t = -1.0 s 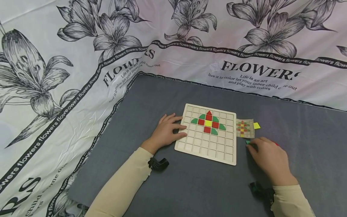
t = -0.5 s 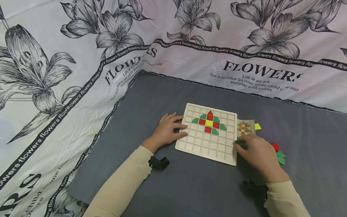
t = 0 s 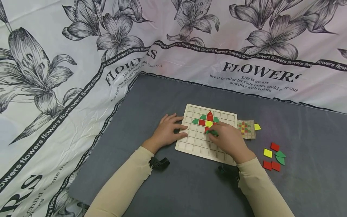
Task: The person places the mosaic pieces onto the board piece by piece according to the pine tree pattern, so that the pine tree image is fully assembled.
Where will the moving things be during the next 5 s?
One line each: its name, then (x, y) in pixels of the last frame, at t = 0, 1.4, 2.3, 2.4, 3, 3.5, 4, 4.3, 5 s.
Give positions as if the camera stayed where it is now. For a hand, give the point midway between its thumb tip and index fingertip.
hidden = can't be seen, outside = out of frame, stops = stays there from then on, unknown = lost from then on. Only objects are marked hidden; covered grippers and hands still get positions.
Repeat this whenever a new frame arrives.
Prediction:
green quarter-circle tile: (212, 133) (200, 129) stops
yellow square tile: (268, 153) (268, 153) (268, 153) (268, 153) (268, 153) (268, 152) (258, 154) (247, 151) (209, 138)
right hand: (212, 134) (203, 132) (227, 141) (231, 143) (257, 144) (266, 152) (257, 153) (246, 152) (210, 139)

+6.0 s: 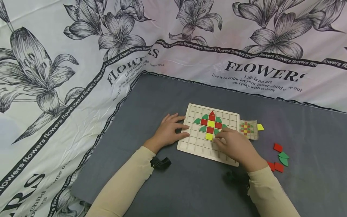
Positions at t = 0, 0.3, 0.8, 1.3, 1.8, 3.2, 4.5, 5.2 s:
red square tile: (272, 166) (272, 166) (272, 166) (270, 165) (263, 161) (210, 138) (202, 135) (202, 135)
right hand: (216, 141) (229, 150) (257, 160) (269, 165) (260, 163) (211, 139) (209, 139) (239, 148)

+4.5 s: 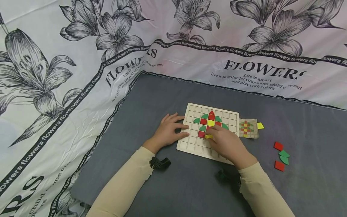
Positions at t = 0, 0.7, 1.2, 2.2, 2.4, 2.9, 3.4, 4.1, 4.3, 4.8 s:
red square tile: hidden hidden hidden (261, 156) (252, 152) (233, 142) (217, 138) stops
right hand: (209, 139) (239, 148) (267, 158) (260, 156) (253, 154) (233, 145) (218, 141) (216, 141) (217, 141) (233, 138)

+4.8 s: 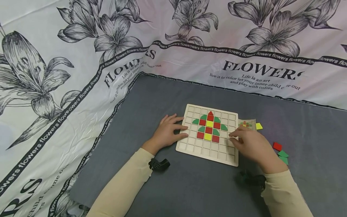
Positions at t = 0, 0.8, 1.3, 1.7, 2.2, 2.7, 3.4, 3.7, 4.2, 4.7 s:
green quarter-circle tile: (283, 154) (283, 154) (277, 150) (273, 148) (268, 145) (242, 130) (212, 132) (200, 131) (192, 134) (193, 134)

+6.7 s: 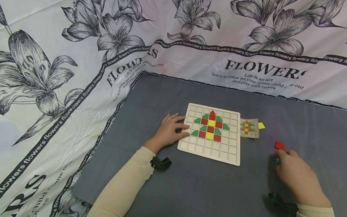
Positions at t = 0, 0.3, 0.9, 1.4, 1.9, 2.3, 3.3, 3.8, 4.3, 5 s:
green quarter-circle tile: (278, 160) (275, 159) (259, 148) (235, 138) (227, 139) stops
yellow square tile: (261, 125) (261, 125) (261, 125) (261, 125) (261, 125) (261, 125) (261, 125) (261, 125) (263, 130) (268, 140)
right hand: (279, 161) (276, 159) (260, 149) (238, 138) (230, 136) (229, 138) (245, 134) (266, 128) (264, 130) (270, 141)

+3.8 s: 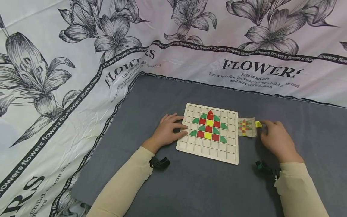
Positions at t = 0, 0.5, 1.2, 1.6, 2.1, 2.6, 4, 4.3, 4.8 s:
yellow square tile: (259, 124) (260, 129) (266, 138) (267, 138) (267, 138) (267, 138) hidden hidden (266, 138)
red square tile: hidden hidden hidden (275, 147) (264, 148) (229, 143) (207, 143) stops
right hand: (263, 127) (261, 128) (267, 140) (274, 144) (263, 148) (227, 147) (238, 134) (257, 134) (266, 138)

